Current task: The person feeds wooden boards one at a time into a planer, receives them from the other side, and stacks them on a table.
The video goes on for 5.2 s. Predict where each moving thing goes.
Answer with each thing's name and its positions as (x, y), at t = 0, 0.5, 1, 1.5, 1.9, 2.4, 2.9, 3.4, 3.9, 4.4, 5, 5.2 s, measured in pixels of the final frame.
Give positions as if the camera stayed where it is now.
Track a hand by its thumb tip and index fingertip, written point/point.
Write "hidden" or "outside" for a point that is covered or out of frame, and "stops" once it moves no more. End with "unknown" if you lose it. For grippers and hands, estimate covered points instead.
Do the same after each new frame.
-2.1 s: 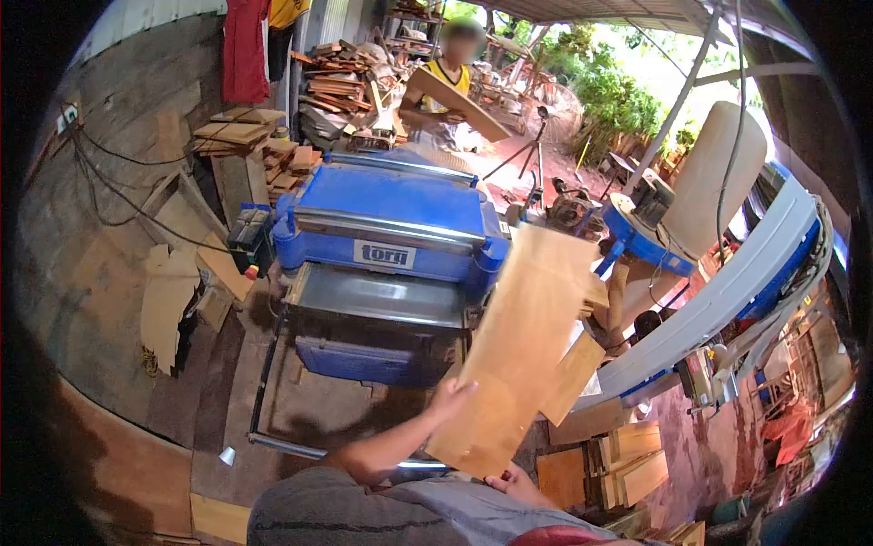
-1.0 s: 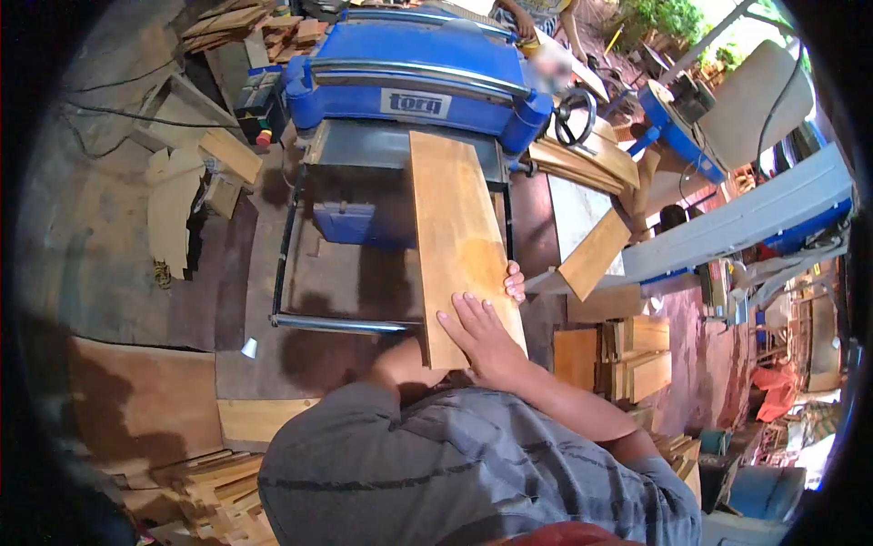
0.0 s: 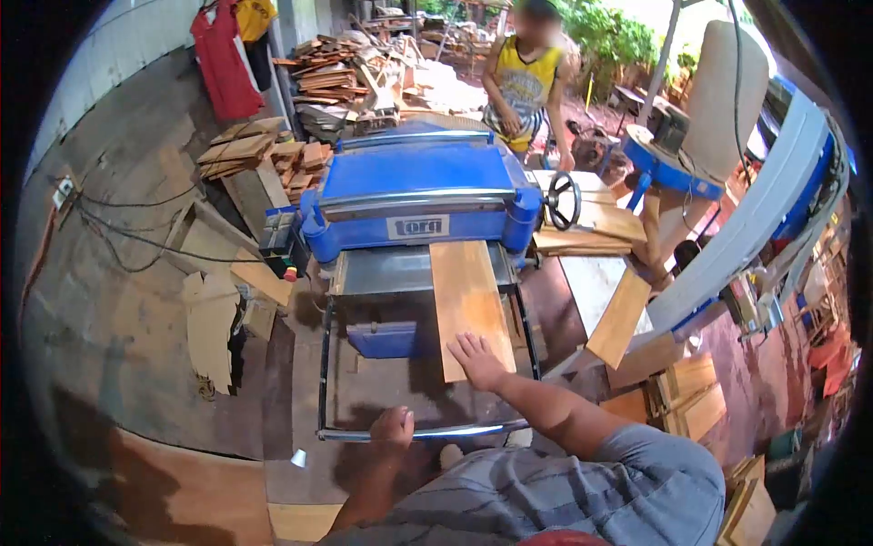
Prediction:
wooden board with orange patch: (469, 308) (470, 302) (477, 270) (477, 270) (477, 270) (477, 270) (477, 270) (477, 270) (477, 270) (477, 270) hidden hidden
golden wooden board: (619, 318) (619, 318) (619, 318) (609, 323) (612, 313) (640, 295) (646, 290) (565, 266) (453, 358) (471, 349) (473, 328) (468, 325)
left hand: (411, 417)/(405, 412) (411, 416)/(408, 416) (502, 382)/(498, 382) (559, 340)/(552, 342) (556, 342)/(547, 343) (555, 345)/(545, 345) (595, 356)/(589, 357) (542, 320)/(543, 321) (437, 383)/(432, 391) (452, 371)/(442, 374) (463, 398)/(451, 393) (460, 381)/(454, 375)
right hand: (470, 368)/(453, 342) (469, 357)/(454, 329) (590, 361)/(598, 349) (588, 392)/(596, 385) (597, 356)/(595, 358) (642, 319)/(636, 314) (647, 339)/(638, 334) (600, 374)/(593, 366) (498, 433)/(491, 425) (512, 395)/(505, 406) (518, 369)/(506, 376) (510, 369)/(501, 378)

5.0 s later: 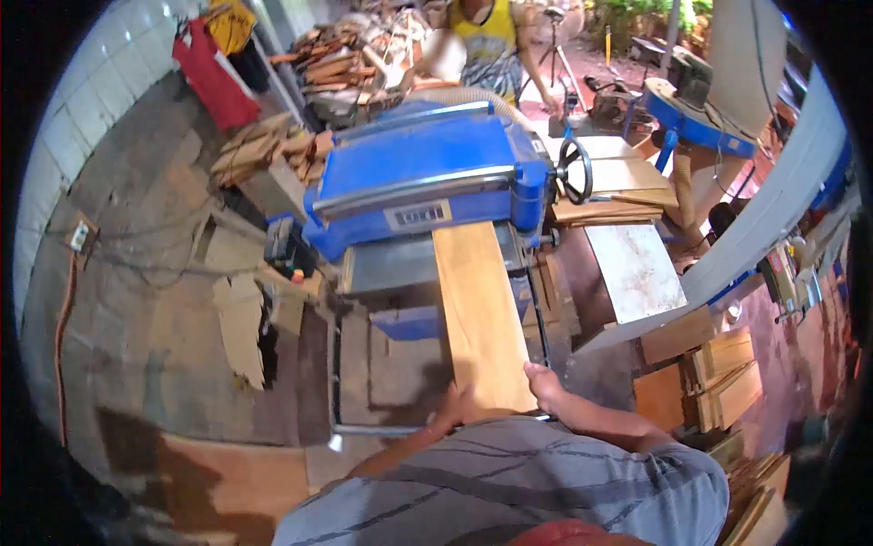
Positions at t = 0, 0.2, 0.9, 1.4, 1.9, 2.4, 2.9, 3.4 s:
golden wooden board: (482, 318) (473, 315) (479, 303) (477, 293) (480, 284) (478, 275) (488, 266) (488, 254)
left hand: (472, 391)/(462, 385) (463, 378)/(460, 369) (469, 350)/(462, 349) (470, 344)/(461, 351) (466, 324)/(457, 329) (465, 307)/(451, 315) (514, 311)/(502, 294) (593, 311)/(587, 306)
right hand: (526, 364)/(514, 370) (520, 362)/(511, 371) (519, 329)/(512, 339) (512, 316)/(504, 325) (526, 391)/(524, 397) (576, 399)/(572, 406) (665, 389)/(661, 397) (666, 354)/(663, 363)

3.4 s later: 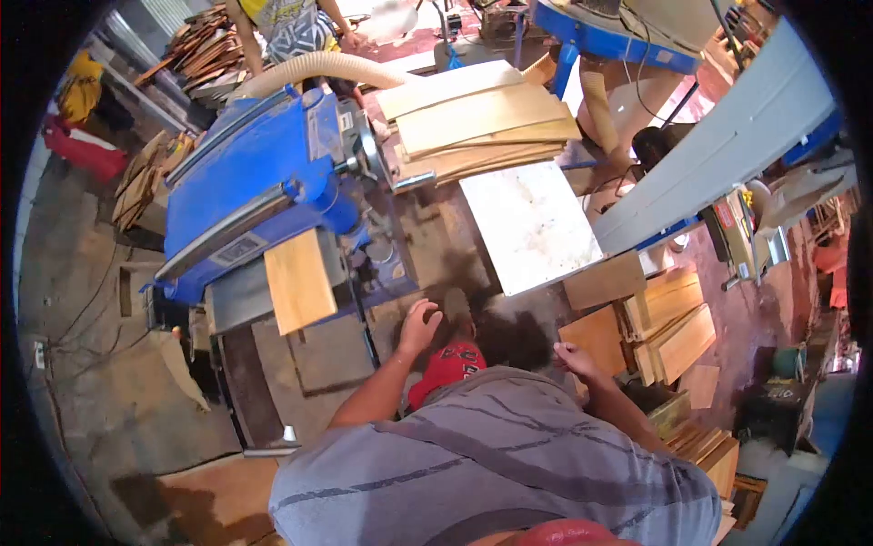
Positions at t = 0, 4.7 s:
left hand: (439, 315)/(434, 307) (409, 231)/(430, 235)
right hand: (555, 346)/(554, 355) (621, 189)/(606, 200)

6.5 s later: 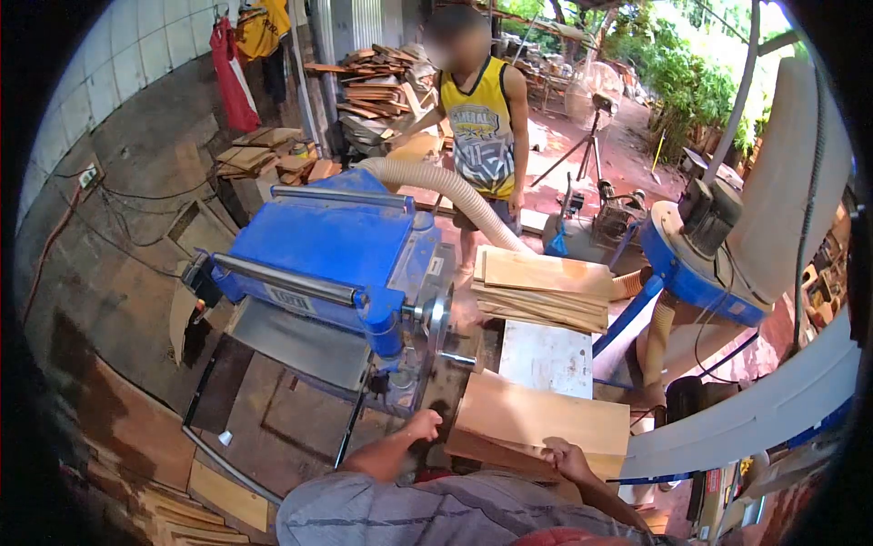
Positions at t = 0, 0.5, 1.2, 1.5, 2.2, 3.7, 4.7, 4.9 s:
left hand: (442, 418)/(440, 427) (449, 476)/(435, 483) (345, 461)/(339, 452) (349, 460)/(343, 448) (348, 459)/(343, 447) (338, 474)/(327, 466) (338, 474)/(336, 472) (340, 475)/(337, 474)
right hand: (552, 452)/(549, 453) (545, 522)/(528, 528) outside unknown

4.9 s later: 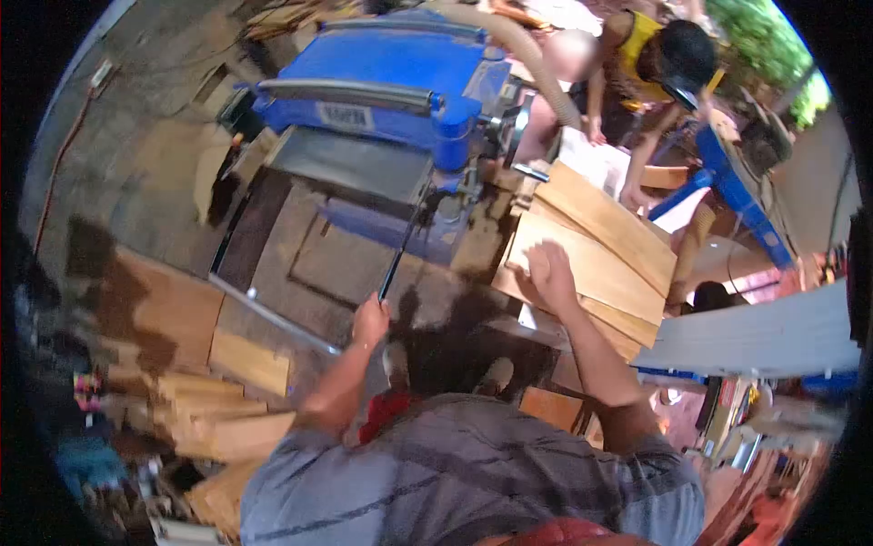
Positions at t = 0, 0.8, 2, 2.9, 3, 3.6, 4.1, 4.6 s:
pale wooden board: hidden hidden (587, 272) (593, 275) (594, 271) (586, 293) (494, 274) (338, 241)
left hand: (385, 302)/(382, 303) (407, 259)/(401, 252) (414, 251)/(409, 241) (535, 255)/(518, 246) (539, 247)/(521, 243) (512, 246)/(503, 243) (289, 221)/(322, 230) (247, 277)/(272, 272)
right hand: (534, 266)/(539, 247) (525, 168)/(529, 165) (558, 340)/(572, 329) (662, 299)/(673, 293) (664, 290)/(674, 284) (651, 323)/(662, 321) (652, 302)/(633, 283) (447, 207)/(438, 195)

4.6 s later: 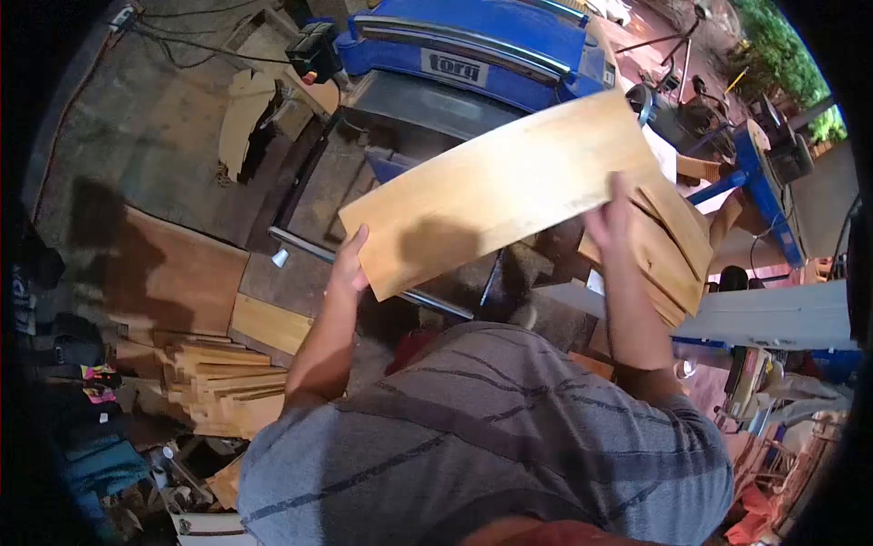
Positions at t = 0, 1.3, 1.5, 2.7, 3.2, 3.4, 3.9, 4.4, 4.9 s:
golden wooden board: (678, 218) (678, 218) (678, 218) (678, 218) (673, 209) (674, 208) (672, 245) (633, 262) (623, 207)
pale wooden board: (494, 191) (425, 160) (429, 159) (460, 119) stops
left hand: (365, 225)/(388, 221) (383, 219)/(394, 218) (392, 213)/(400, 211) (517, 205)/(510, 214) (520, 211)/(509, 211) (525, 211)/(512, 210) (539, 205)/(519, 196) (491, 226)/(494, 238) (457, 236)/(475, 217)
right hand: (617, 175)/(598, 163) (462, 263)/(475, 258) (462, 262)/(474, 259) (643, 244)/(644, 242) (669, 231)/(676, 214) (670, 229)/(677, 213) (689, 267)/(686, 265) (658, 285)/(650, 271) (641, 271)/(632, 244)

